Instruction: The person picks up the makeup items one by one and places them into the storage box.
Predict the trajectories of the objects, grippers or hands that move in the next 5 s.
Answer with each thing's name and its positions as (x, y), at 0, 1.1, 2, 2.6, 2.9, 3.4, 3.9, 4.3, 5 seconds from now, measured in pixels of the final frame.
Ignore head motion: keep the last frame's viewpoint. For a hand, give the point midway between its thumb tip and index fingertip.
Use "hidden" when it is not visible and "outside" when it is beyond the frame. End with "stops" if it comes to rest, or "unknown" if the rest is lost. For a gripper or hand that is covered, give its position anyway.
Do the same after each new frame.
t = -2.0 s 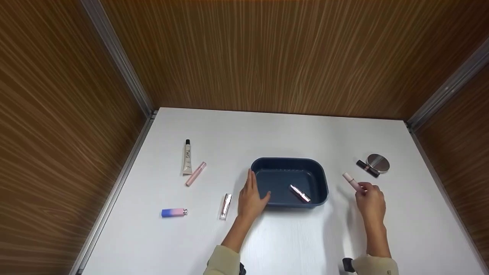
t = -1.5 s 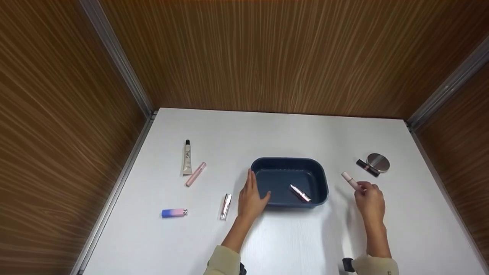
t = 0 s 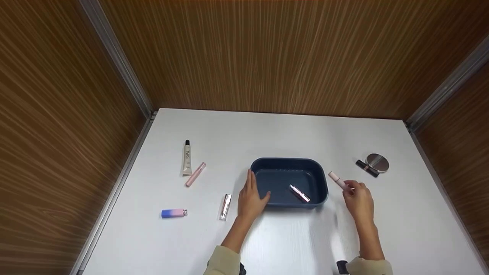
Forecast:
pale pink lip gloss tube: (341, 183) (332, 182) (324, 182) (317, 182) (315, 183) (310, 183) (305, 185) (303, 186) (299, 187)
right hand: (350, 184) (342, 184) (334, 184) (327, 185) (324, 185) (319, 185) (314, 187) (312, 187) (308, 188)

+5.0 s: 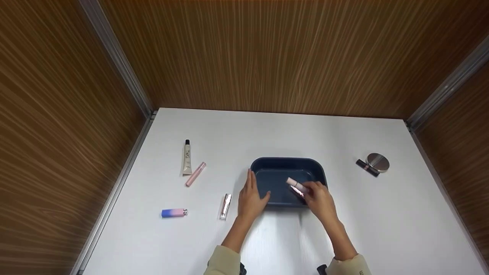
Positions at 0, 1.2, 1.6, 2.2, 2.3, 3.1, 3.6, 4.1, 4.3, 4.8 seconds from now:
pale pink lip gloss tube: (300, 186) (297, 190) (297, 191) (290, 197) stops
right hand: (308, 188) (306, 191) (305, 192) (305, 193) (305, 193) (311, 190) (314, 187) (319, 184) (321, 183) (329, 180)

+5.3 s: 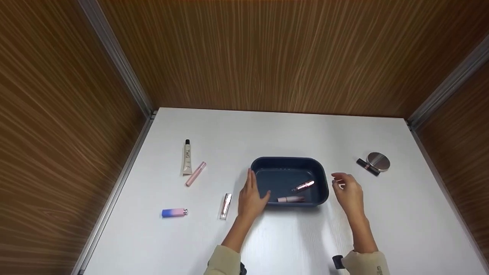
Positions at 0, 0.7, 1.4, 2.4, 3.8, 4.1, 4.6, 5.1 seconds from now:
right hand: (338, 177) (356, 173) (366, 172) (371, 173) stops

